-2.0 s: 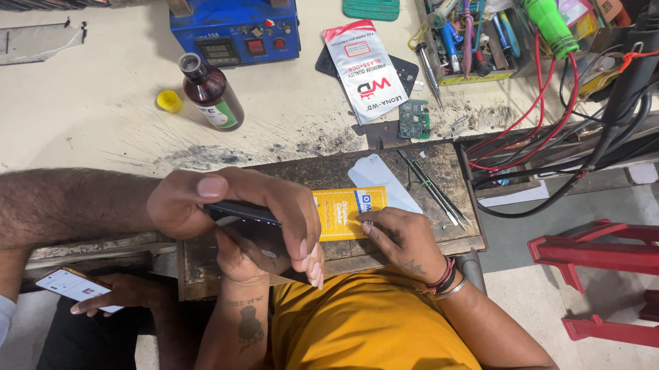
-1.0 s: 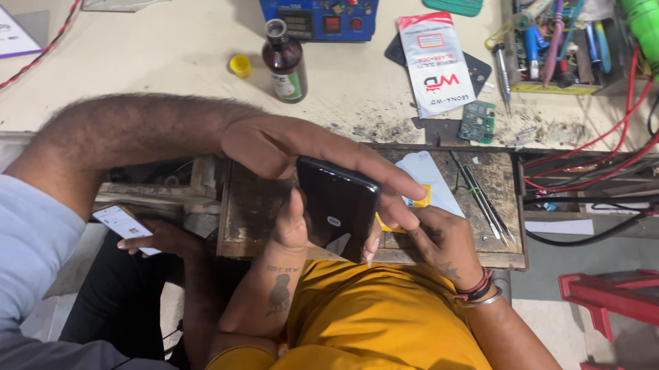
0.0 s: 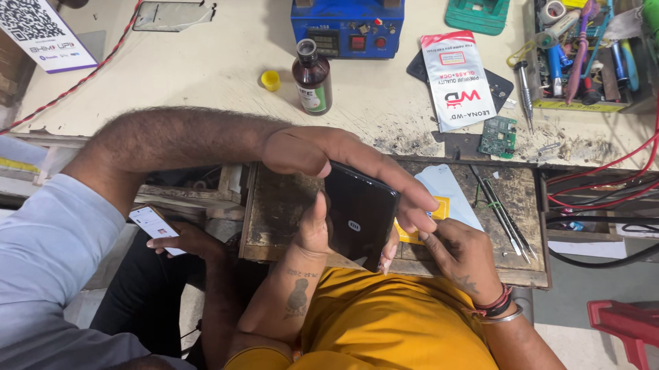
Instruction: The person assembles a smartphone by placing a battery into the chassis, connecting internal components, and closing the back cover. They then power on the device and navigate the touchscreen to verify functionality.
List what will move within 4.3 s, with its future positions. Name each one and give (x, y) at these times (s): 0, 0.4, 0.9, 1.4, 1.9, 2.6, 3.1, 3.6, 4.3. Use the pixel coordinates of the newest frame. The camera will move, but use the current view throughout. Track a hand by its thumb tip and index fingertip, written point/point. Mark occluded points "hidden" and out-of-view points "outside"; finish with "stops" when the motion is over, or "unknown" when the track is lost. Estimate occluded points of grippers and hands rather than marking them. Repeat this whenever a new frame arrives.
black smartphone: (357, 217) (358, 216) (382, 190) (390, 189) (393, 190) (394, 193) (390, 192) (390, 192) (397, 197)
left hand: (330, 173)/(419, 202) (315, 155)/(411, 194) (341, 171)/(408, 182) (353, 170)/(415, 184) (356, 172)/(414, 182) (359, 175)/(414, 187) (351, 174)/(414, 188) (354, 174)/(413, 187) (363, 177)/(421, 199)
right hand: (424, 234)/(429, 232) (424, 233)/(428, 230) (423, 236)/(420, 225) (422, 237)/(420, 224) (402, 283)/(398, 244) (424, 249)/(433, 214) (450, 236)/(447, 217) (448, 236)/(444, 221) (453, 239)/(449, 221)

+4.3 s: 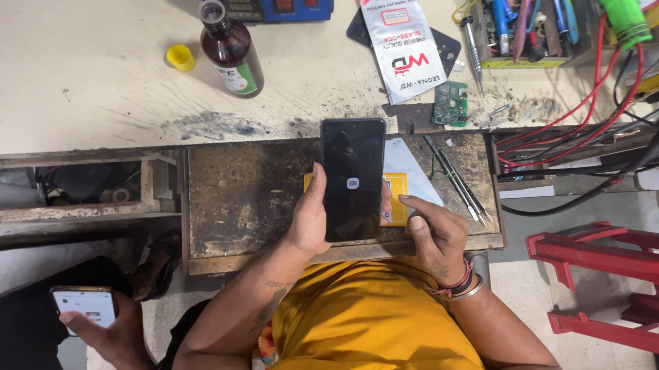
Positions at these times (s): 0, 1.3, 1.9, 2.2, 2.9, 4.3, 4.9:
left hand: (312, 163)/(377, 178) (316, 169)/(373, 168) stops
right hand: (413, 215)/(407, 197) (397, 235)/(389, 200) (359, 257)/(353, 215) (347, 251)/(341, 208) (385, 237)/(380, 203) (395, 247)/(383, 220) (400, 248)/(385, 223)

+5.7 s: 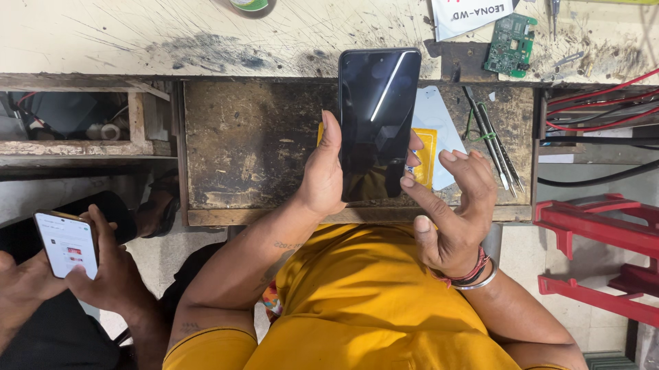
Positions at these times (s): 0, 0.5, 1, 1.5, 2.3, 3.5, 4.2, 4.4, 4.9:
right hand: (417, 216)/(406, 182) (412, 215)/(405, 183) (378, 225)/(367, 193) (405, 224)/(403, 192) (416, 222)/(411, 195) (399, 227)/(392, 200) (377, 230)/(367, 210) (375, 228)/(365, 207) (399, 228)/(390, 202)

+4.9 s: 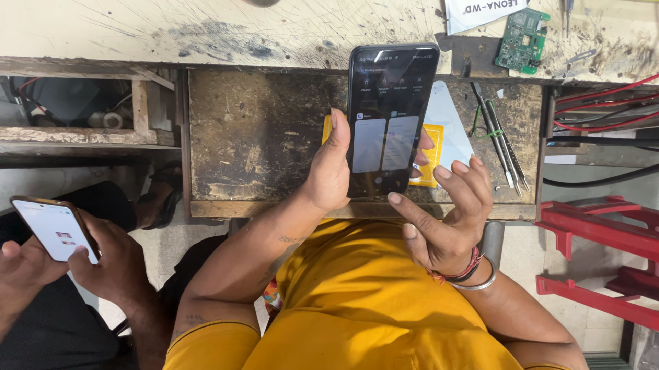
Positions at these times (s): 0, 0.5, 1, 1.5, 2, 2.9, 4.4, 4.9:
left hand: (332, 112)/(410, 122) (331, 111)/(410, 120) (332, 109)/(409, 114) (331, 107)/(409, 110) stops
right hand: (403, 224)/(394, 198) (393, 219)/(386, 187) (412, 219)/(409, 190) (407, 208)/(407, 185) (429, 204)/(428, 175) (423, 186)/(423, 135) (416, 185)/(424, 124) (412, 187)/(425, 126)

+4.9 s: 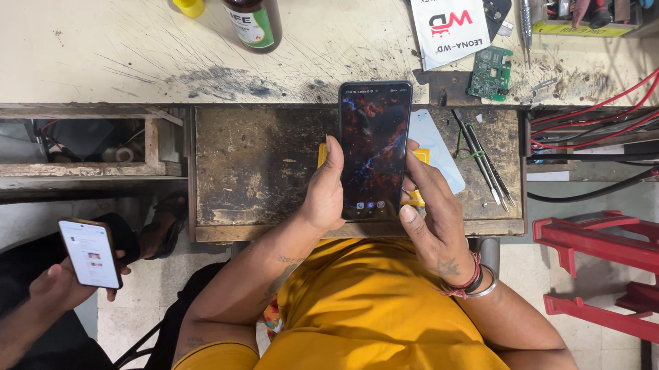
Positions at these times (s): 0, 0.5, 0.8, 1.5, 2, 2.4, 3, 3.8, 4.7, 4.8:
left hand: (326, 137)/(397, 135) (325, 139)/(393, 132) (326, 138)/(400, 138) (329, 135)/(402, 137) (329, 136)/(397, 138) (326, 135)/(394, 135) (324, 139)/(396, 138) (330, 140)/(387, 141) (331, 138)/(389, 146) (330, 137)/(392, 148)

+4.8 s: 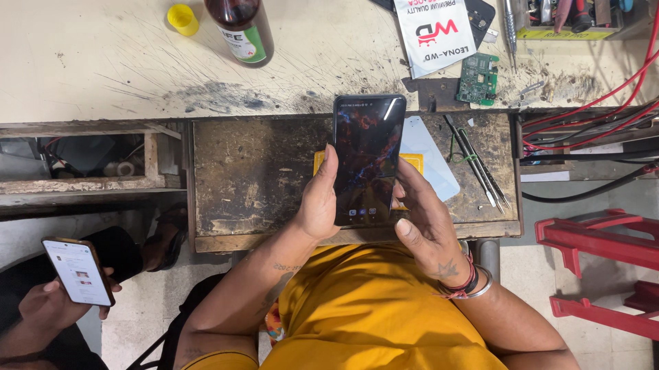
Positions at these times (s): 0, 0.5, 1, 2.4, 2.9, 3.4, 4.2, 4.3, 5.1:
black smartphone: (367, 160) (367, 161) (368, 162) (393, 186) (368, 186) (368, 187) (377, 179) (372, 180) (373, 193)
left hand: (325, 146)/(386, 154) (324, 146)/(384, 153) (327, 147)/(380, 156) (344, 212)/(325, 127) (340, 219)/(320, 134) (337, 217)/(321, 133) (349, 214)/(329, 153) (357, 216)/(341, 175) (370, 218)/(356, 221)
right hand: (396, 224)/(397, 158) (400, 224)/(400, 162) (399, 228)/(399, 164) (419, 192)/(416, 177) (389, 186)/(385, 162) (388, 187)/(387, 162) (407, 191)/(398, 179) (399, 195)/(393, 184) (388, 222)/(382, 209)

